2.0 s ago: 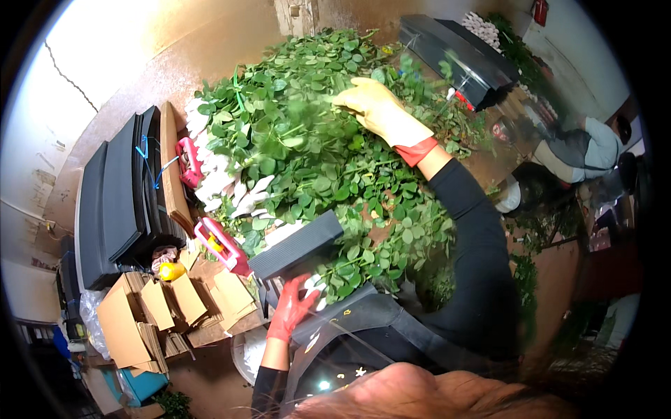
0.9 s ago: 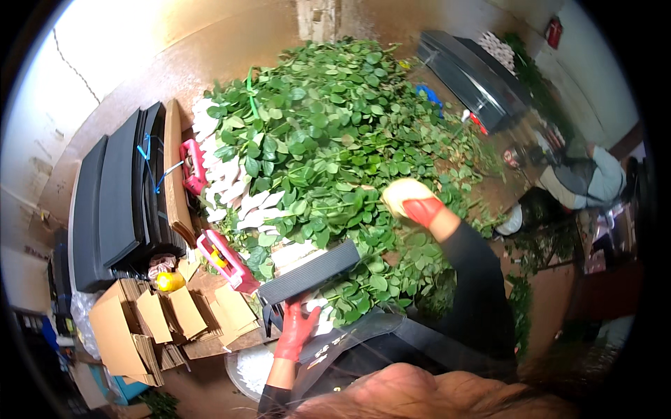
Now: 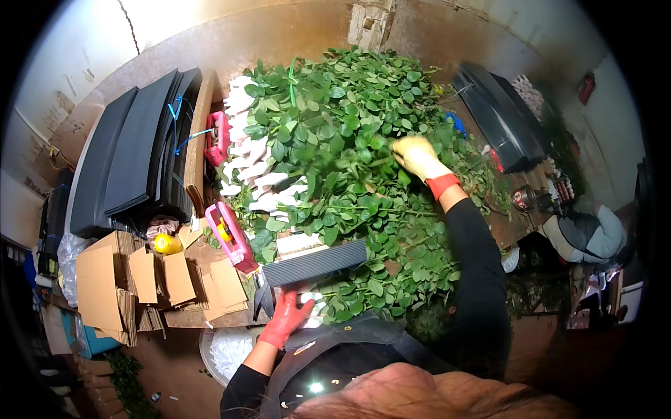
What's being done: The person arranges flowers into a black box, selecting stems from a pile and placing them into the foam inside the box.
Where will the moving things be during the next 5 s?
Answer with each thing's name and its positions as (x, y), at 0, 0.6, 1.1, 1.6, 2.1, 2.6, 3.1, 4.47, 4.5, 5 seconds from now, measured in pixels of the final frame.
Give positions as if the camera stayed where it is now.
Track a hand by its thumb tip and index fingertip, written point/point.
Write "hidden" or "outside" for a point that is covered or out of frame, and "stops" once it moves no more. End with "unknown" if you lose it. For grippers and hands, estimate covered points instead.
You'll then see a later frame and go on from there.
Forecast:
leafy rose stem: (362, 153) (314, 103) hidden hidden hidden hidden hidden hidden hidden hidden
leafy rose stem: hidden hidden hidden hidden (315, 139) (336, 166) (372, 273) hidden hidden hidden
left hand: (314, 303)/(303, 284) (311, 308)/(300, 292) (310, 308)/(296, 289) (311, 306)/(298, 286) (312, 305)/(302, 290) (311, 302)/(300, 284) (316, 299)/(309, 283) (280, 298)/(274, 296) (286, 296)/(279, 292) (287, 299)/(280, 296)
right hand: (395, 151)/(395, 148) (323, 127)/(315, 112) (328, 133)/(316, 118) (343, 167)/(333, 146) (334, 150)/(329, 147) (346, 160)/(325, 143) (393, 267)/(379, 264) (331, 281)/(334, 274) (330, 281)/(333, 273) (328, 293)/(330, 277)

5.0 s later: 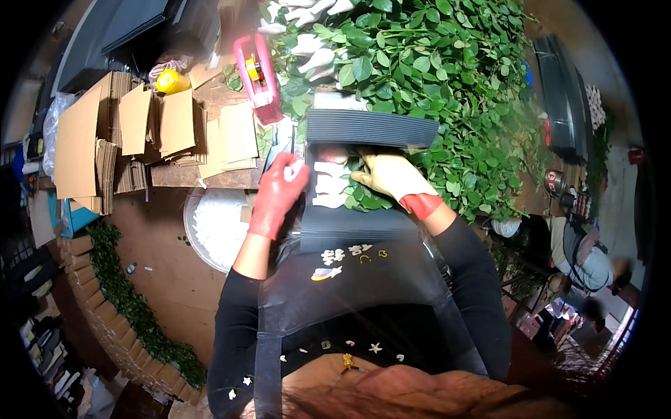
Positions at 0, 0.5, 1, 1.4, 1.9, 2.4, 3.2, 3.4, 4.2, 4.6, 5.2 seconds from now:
white mesh bud sleeves: (295, 170) (293, 183) (281, 189) (311, 196) (246, 245) hidden hidden hidden hidden hidden hidden
left hand: (307, 166)/(297, 161) (306, 184)/(296, 175) (286, 187)/(287, 188) (320, 202)/(313, 195) (247, 252)/(239, 232) (332, 208)/(313, 156) (333, 194)/(323, 162) (333, 193)/(325, 163) (334, 178)/(325, 165) (333, 177)/(307, 145) (333, 164)/(325, 149)
right hand: (354, 172)/(360, 154) (352, 185)/(362, 160) (354, 185)/(362, 162) (357, 202)/(356, 196) (351, 205)/(358, 196) (355, 194)/(359, 193) (354, 184)/(356, 183) (351, 179)/(354, 177) (352, 170)/(350, 158) (339, 166)/(337, 157) (343, 159)/(346, 154)

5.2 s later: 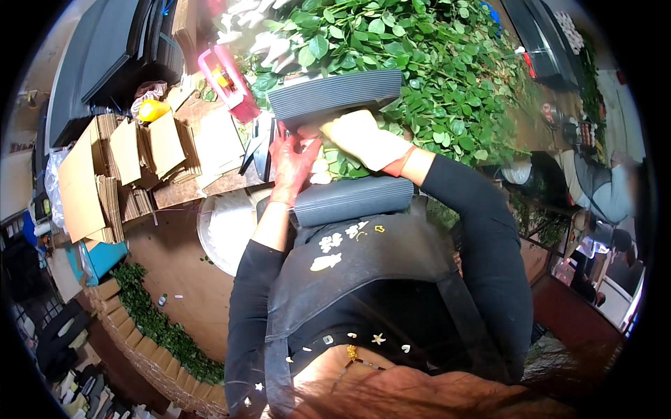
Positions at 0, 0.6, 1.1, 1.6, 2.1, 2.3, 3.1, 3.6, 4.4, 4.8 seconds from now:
black corrugated sheet: (110, 44) (110, 44) (110, 44) (88, 37) (344, 50) (353, 64) (331, 76) (334, 85) (335, 87) (332, 90)
small brown cardboard piece: (220, 136) (220, 136) (220, 136) (220, 136) (220, 136) (220, 136) (220, 136) (216, 143) (278, 170) (332, 153)
left hand: (320, 145)/(310, 133) (318, 148)/(306, 139) (256, 123)/(244, 113) (156, 32)/(144, 19) (292, 153)/(277, 151) (303, 153)/(293, 169) (341, 177)/(339, 132) (344, 162)/(343, 133) (340, 164)/(342, 141) (327, 166)/(333, 145)
right hand: (327, 137)/(329, 132) (313, 139)/(317, 133) (356, 202)/(334, 166) (352, 162)/(335, 135) (382, 134)/(383, 133) (400, 151)/(405, 143) (345, 166)/(329, 151) (244, 149)/(230, 140) (292, 171)/(266, 162) (337, 145)/(342, 154)

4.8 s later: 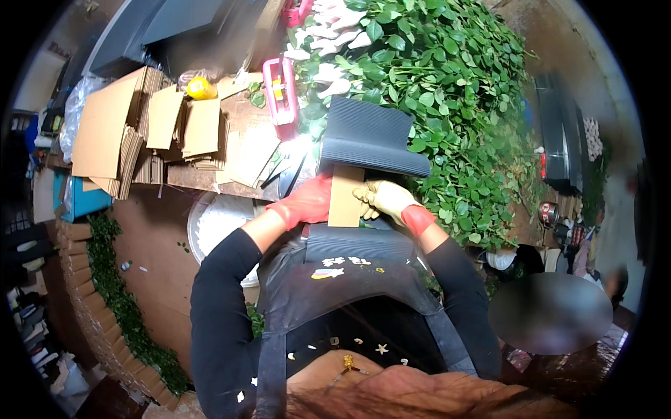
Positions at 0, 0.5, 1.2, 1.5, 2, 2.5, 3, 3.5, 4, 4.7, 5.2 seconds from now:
black corrugated sheet: (370, 141) (376, 144) (365, 151) (376, 150) (372, 157) (369, 154) (370, 154) stops
small brown cardboard piece: (347, 196) (346, 195) (338, 208) (338, 207) (339, 206) (340, 200) (341, 197) (343, 193) (347, 188) stops
leafy rose stem: hidden hidden hidden (408, 71) (415, 69) (418, 109) (442, 103) (476, 112) (416, 221) (409, 223) (409, 223)
leafy rose stem: hidden hidden hidden hidden hidden hidden hidden hidden (419, 100) (440, 114) (456, 156)
left hand: (339, 206)/(350, 189) (332, 208)/(338, 200) (326, 209)/(333, 202) (329, 212)/(334, 202) (328, 211)/(334, 201) (328, 207)/(334, 198) (330, 204)/(336, 195) (327, 205)/(335, 196) (328, 192)/(338, 175) (333, 224)/(339, 209) (333, 225)/(338, 200)
right hand: (355, 191)/(356, 199) (368, 194)/(369, 194) (419, 140)/(418, 111) (414, 132)/(406, 118) (428, 74)/(432, 73) (435, 122)/(438, 121) (466, 123)/(465, 109) (496, 120)/(494, 105) (449, 228)/(433, 216) (458, 125)/(456, 121) (505, 188)/(500, 165)

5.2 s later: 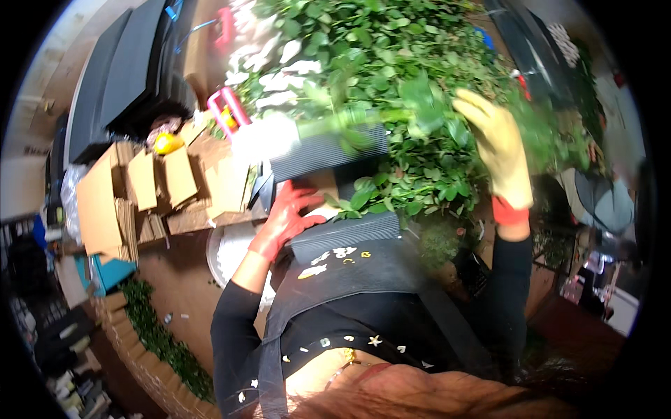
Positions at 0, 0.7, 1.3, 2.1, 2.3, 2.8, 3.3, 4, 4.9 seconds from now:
leafy rose stem: (404, 113) (398, 186) (396, 181) hidden hidden hidden hidden hidden hidden
leafy rose stem: hidden hidden (381, 87) (407, 173) (404, 172) (404, 172) hidden hidden hidden
leafy rose stem: hidden hidden hidden hidden hidden (383, 67) (405, 158) hidden hidden
leafy rose stem: hidden hidden hidden hidden hidden hidden hidden (373, 67) (380, 126)
white mesh bud sleeve: hidden hidden hidden hidden hidden hidden hidden (299, 66) (326, 204)
left hand: (323, 223)/(321, 198) (325, 224)/(324, 192) (323, 206)/(320, 193) (319, 208)/(313, 178) (316, 208)/(308, 181) (313, 192)/(309, 180) (312, 185)/(305, 168) (318, 200)/(316, 189) (318, 187)/(311, 172)
right hand: (475, 125)/(456, 103) (441, 187)/(423, 178) (405, 95)/(401, 86) (434, 174)/(432, 165) (438, 149)/(430, 137) (423, 90)/(412, 76) (442, 149)/(429, 144) (405, 81)/(396, 68) (401, 98)/(404, 97)

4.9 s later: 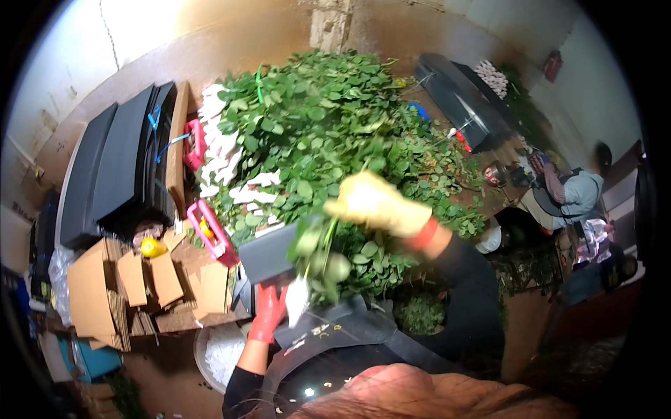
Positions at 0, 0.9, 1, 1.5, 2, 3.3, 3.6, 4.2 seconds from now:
leafy rose stem: (333, 225) (345, 203) (374, 154) (349, 171) (347, 250) (321, 262) (326, 260) (326, 265)
white mesh bud sleeve: (298, 299) (322, 253) (361, 193) (311, 235) (292, 270) (261, 293) (272, 281) hidden
left hand: (291, 286)/(283, 274) (296, 286)/(289, 271) (295, 285)/(286, 271) (292, 290)/(280, 275) (302, 282)/(290, 268) (260, 288)/(260, 291) (259, 283)/(262, 283) (273, 290)/(273, 293)
right hand: (347, 197)/(350, 196) (364, 180)/(342, 179) (377, 149)/(371, 143) (368, 153)/(349, 146) (366, 247)/(362, 238) (315, 270)/(320, 261) (317, 272)/(323, 262) (315, 277)/(325, 265)

